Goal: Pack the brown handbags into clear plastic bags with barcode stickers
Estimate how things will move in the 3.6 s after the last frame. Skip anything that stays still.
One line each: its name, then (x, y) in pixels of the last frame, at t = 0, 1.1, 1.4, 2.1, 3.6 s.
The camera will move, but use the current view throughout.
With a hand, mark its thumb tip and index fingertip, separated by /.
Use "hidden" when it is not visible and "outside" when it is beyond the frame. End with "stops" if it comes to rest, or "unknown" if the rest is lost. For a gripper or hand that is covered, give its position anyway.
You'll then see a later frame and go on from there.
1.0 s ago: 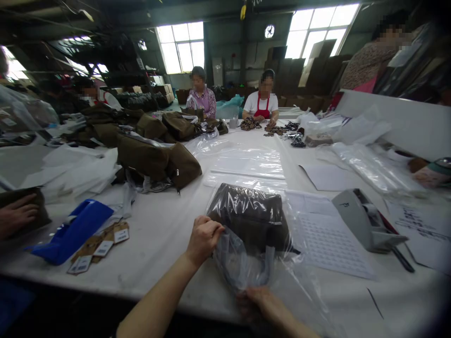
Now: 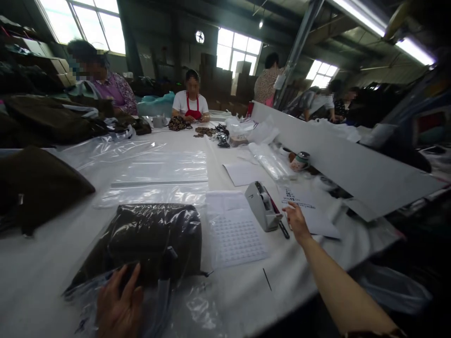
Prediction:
clear plastic bag: (148, 268) (148, 260) (147, 264) (136, 278) (136, 304)
left hand: (138, 287)/(136, 264) (136, 288)/(135, 265) (131, 292)/(128, 268) (127, 292)/(117, 273) outside
right hand: (285, 205)/(284, 202) (285, 217)/(285, 218) (280, 209)/(283, 205) (285, 235)/(291, 226) (226, 292)/(214, 316)

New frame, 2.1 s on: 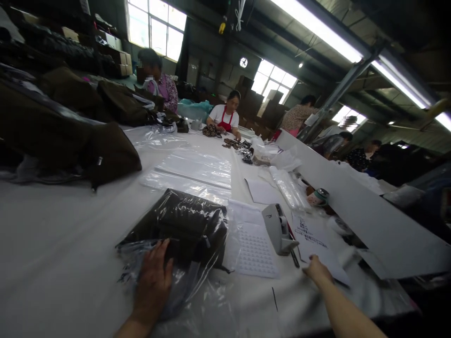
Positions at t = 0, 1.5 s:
clear plastic bag: (180, 252) (179, 272)
left hand: (171, 261)/(169, 242) (151, 326)/(175, 304)
right hand: (301, 264)/(309, 257) (247, 294)/(236, 311)

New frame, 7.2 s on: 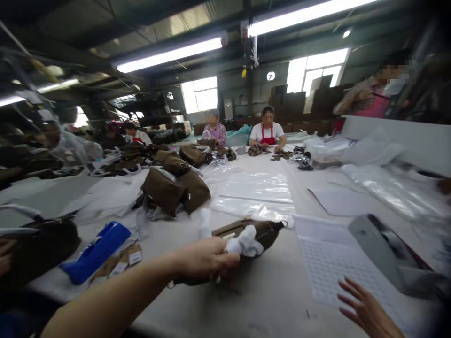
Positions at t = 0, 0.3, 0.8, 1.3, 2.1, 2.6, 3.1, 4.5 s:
brown handbag with hang tag: (236, 244) (241, 277) (241, 289) (233, 257) (235, 250) (263, 300) (258, 280) (255, 271)
left hand: (239, 259)/(233, 269) outside outside (240, 259)/(239, 252) (212, 245)/(196, 239) (231, 300)/(209, 264) (225, 271)/(215, 248) (194, 219)/(200, 224)
right hand: (350, 292)/(339, 270) (304, 295)/(298, 269) (280, 286)/(278, 263) (266, 257)/(261, 244) (250, 225)/(249, 213) (294, 283)/(296, 257) (284, 259)/(291, 244) (259, 263)/(257, 237)

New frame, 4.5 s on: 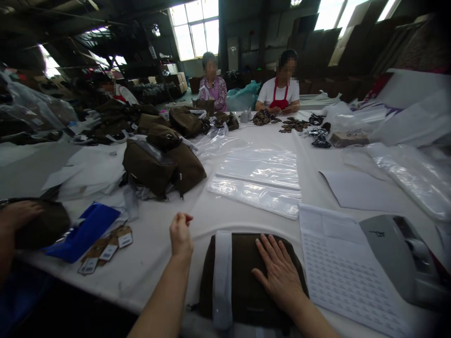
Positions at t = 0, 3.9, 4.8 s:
left hand: (181, 215)/(189, 219) (239, 194)/(235, 198) (219, 199)/(220, 200)
right hand: (255, 267)/(257, 241) (286, 201)/(280, 201) (302, 209)/(295, 208)

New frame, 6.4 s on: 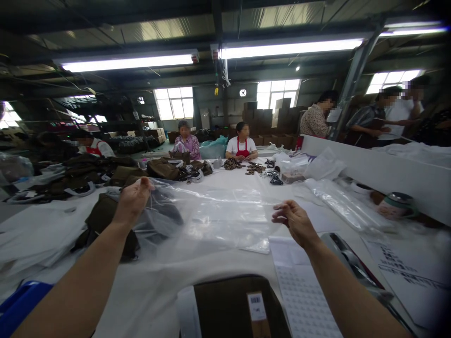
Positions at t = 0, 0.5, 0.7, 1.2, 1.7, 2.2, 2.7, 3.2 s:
clear plastic bag: (208, 218) (213, 237) (221, 228) (220, 242) (194, 244) (191, 264) (219, 217) (211, 232)
left hand: (151, 179)/(157, 191) (210, 207)/(197, 213) (246, 250)/(235, 227) (211, 274)/(209, 280) (193, 284)/(198, 291) (161, 268)/(163, 270) (185, 201)/(174, 206) (168, 263)/(161, 277)
right hand: (287, 202)/(284, 208) (276, 209)/(294, 191) (252, 235)/(250, 215) (276, 281)/(266, 255) (223, 248)/(207, 252) (242, 226)/(241, 231) (249, 200)/(258, 197) (250, 261)/(255, 258)

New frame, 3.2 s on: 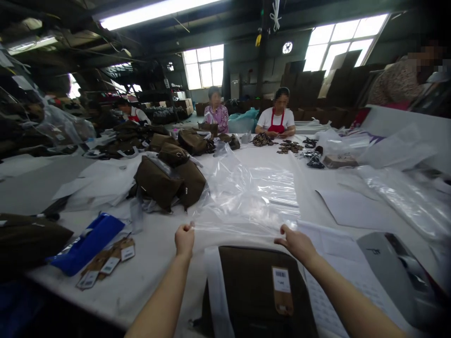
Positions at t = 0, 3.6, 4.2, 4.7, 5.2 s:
brown handbag with hang tag: (257, 291) (277, 311) (270, 247) (270, 264) (256, 277)
clear plastic bag: (238, 202) (274, 297) (269, 237) (278, 245) (258, 258)
left hand: (197, 221)/(192, 230) (171, 280)/(174, 281) (185, 174)/(184, 174) (172, 175)/(172, 178) (139, 209)/(166, 180)
right hand: (275, 236)/(281, 234) outside (402, 186)/(404, 194) unknown

